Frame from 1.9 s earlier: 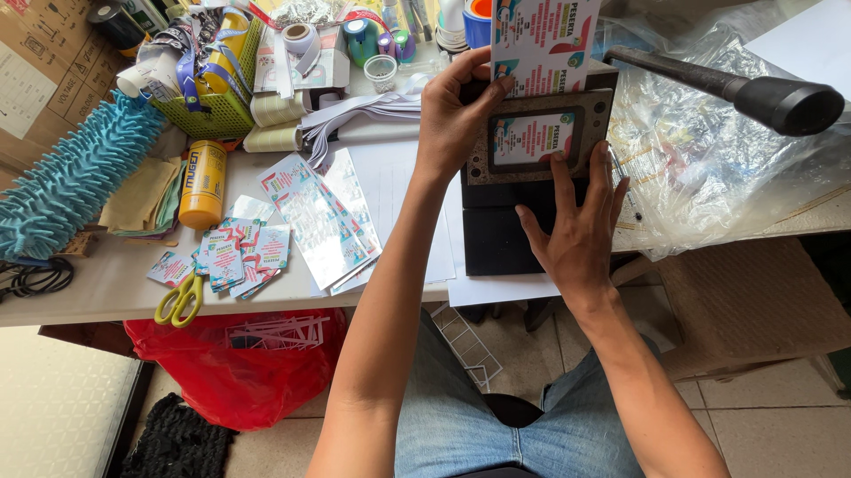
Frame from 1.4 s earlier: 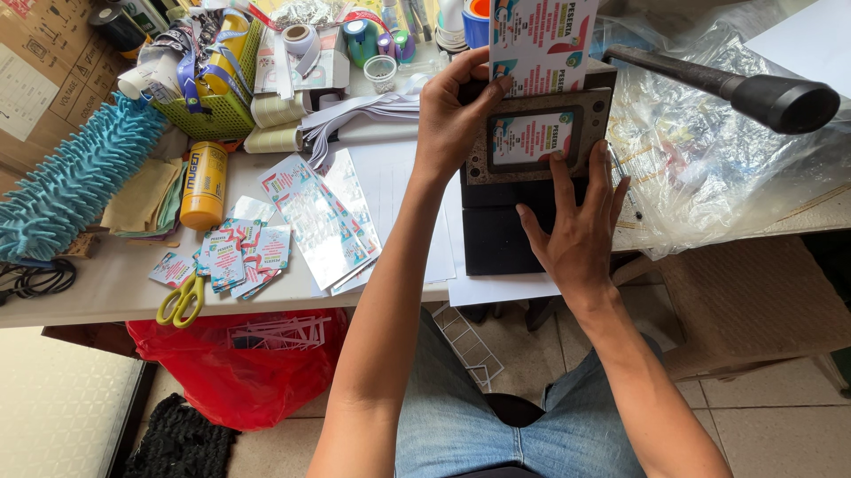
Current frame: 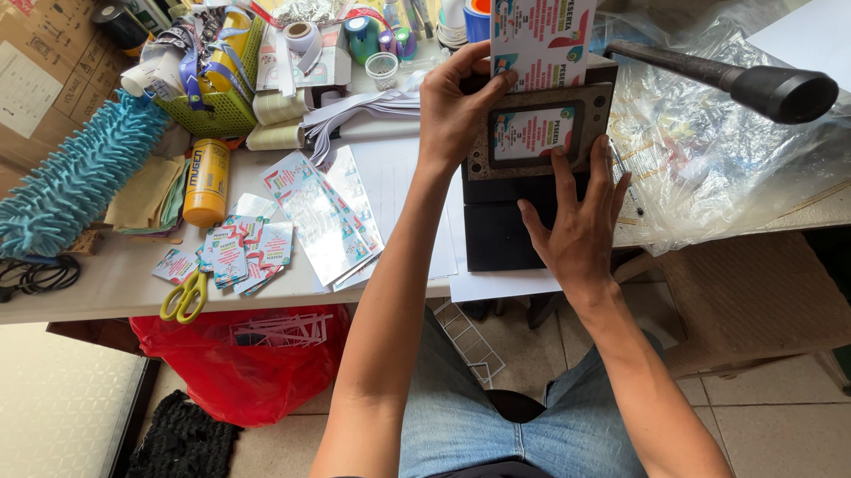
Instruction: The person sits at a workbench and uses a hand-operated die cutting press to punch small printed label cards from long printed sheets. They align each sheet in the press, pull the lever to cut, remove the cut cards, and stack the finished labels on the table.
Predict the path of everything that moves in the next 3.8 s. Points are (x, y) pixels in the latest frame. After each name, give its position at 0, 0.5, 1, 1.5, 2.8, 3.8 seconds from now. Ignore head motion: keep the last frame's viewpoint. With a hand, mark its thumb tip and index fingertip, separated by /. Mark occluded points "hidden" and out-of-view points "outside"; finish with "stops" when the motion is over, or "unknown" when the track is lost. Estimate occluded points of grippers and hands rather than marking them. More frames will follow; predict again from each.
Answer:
long printed label sheet: (539, 52) (541, 52) (541, 59) (544, 43) (540, 68) (540, 70)
black die cutting press lever: (723, 76) (720, 75) (736, 82) (620, 237) (713, 50) (710, 56)
right hand: (522, 206)/(561, 153) (813, 57)/(716, 95) (784, 103)/(757, 172) (599, 361)/(606, 356) outside/(789, 93) outside/(797, 107)

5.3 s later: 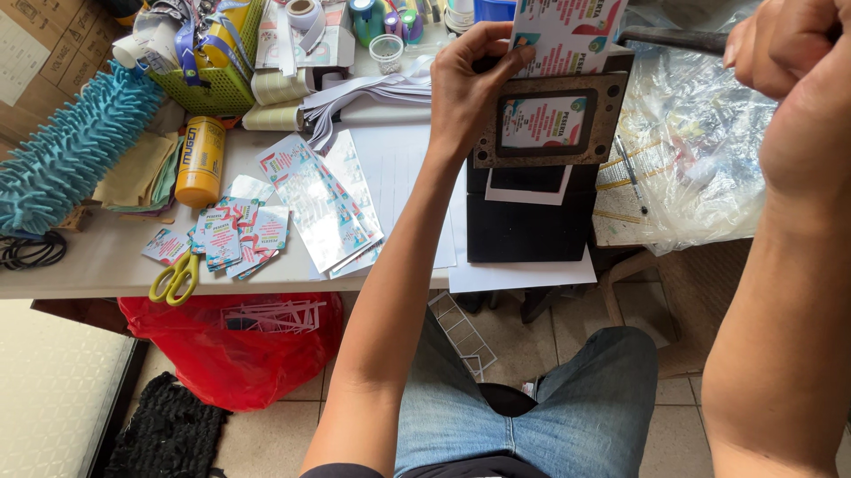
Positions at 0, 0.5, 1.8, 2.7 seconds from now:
left hand: (527, 52)/(526, 31) (525, 55)/(521, 40) (524, 57)/(517, 52) (522, 58)/(515, 51)
right hand: outside/(820, 105) outside/(818, 112) outside/(818, 117) (841, 11)/(807, 127)

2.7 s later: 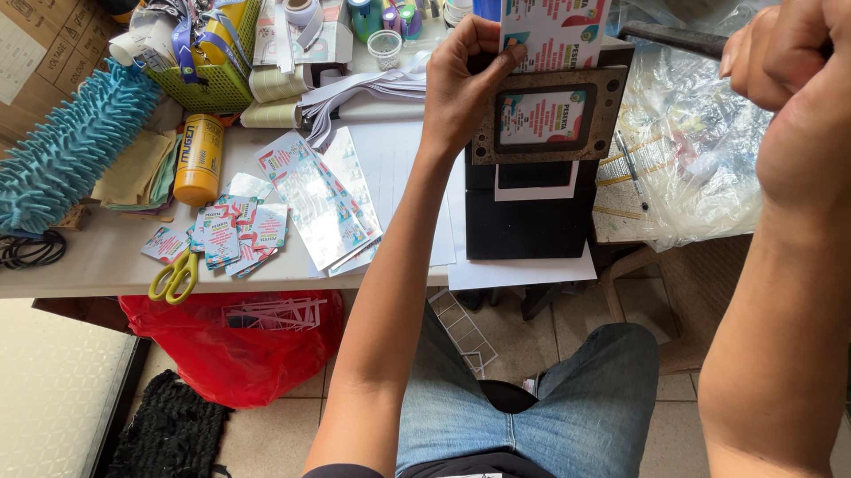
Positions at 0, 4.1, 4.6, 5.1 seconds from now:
long printed label sheet: (551, 54) (544, 110) stops
black die cutting press lever: (725, 48) hidden hidden outside
left hand: (519, 53)/(513, 46) (523, 54)/(517, 12) stops

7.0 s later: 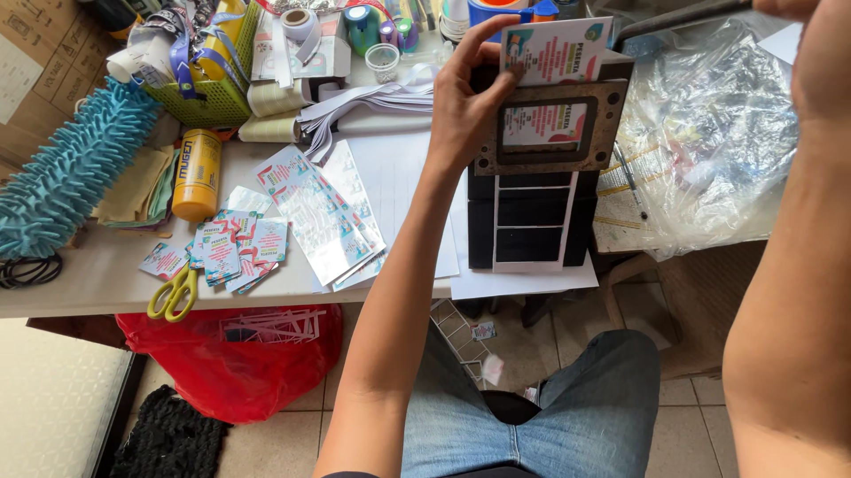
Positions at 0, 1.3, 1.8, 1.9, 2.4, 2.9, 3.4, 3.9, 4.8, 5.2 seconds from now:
black die cutting press lever: (725, 8) (718, 18) (718, 16) (718, 16) (718, 16) (717, 43) (728, 46) (723, 44) stops
left hand: (522, 73)/(516, 22) (520, 75)/(522, 37) stops
right hand: outside/(792, 60) outside/(815, 52) outside/(822, 46) outside/(822, 47) outside/(819, 50) outside/(790, 90) outside/(779, 91) outside/(785, 90) outside/(803, 81) outside/(799, 93)

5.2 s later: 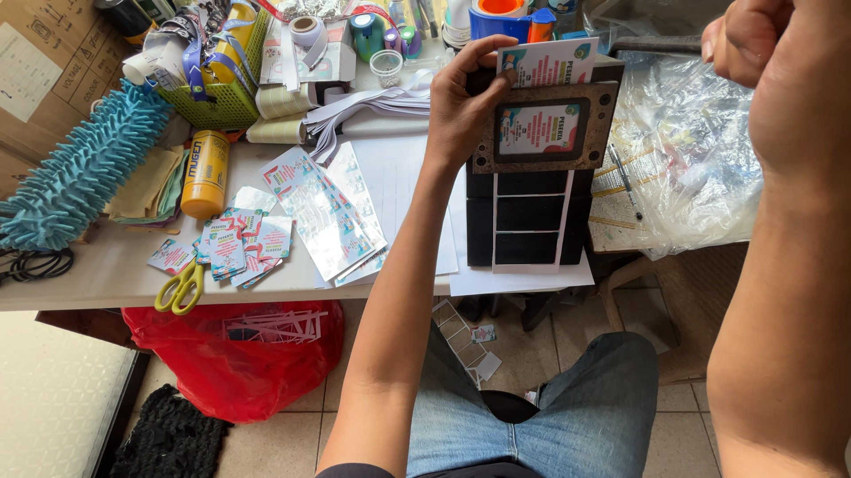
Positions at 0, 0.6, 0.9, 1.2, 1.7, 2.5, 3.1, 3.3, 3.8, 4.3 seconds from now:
long printed label sheet: (537, 146) (538, 146) (542, 151) (536, 171) (535, 171) (531, 200) stops
black die cutting press lever: (702, 48) (699, 70) (606, 237) (649, 209) (739, 40) (723, 73) stops
left hand: (514, 76)/(517, 43) (513, 80)/(515, 47) (511, 80)/(511, 51) (511, 83)/(515, 42) (512, 78)/(519, 44) (522, 132)/(460, 80) (527, 140)/(463, 88) stops
right hand: outside/(778, 95) (791, 47)/(756, 127) (569, 344)/(578, 354) (657, 309)/(654, 332) outside/(774, 34) (563, 211)/(562, 206) (562, 220)/(560, 215) stops

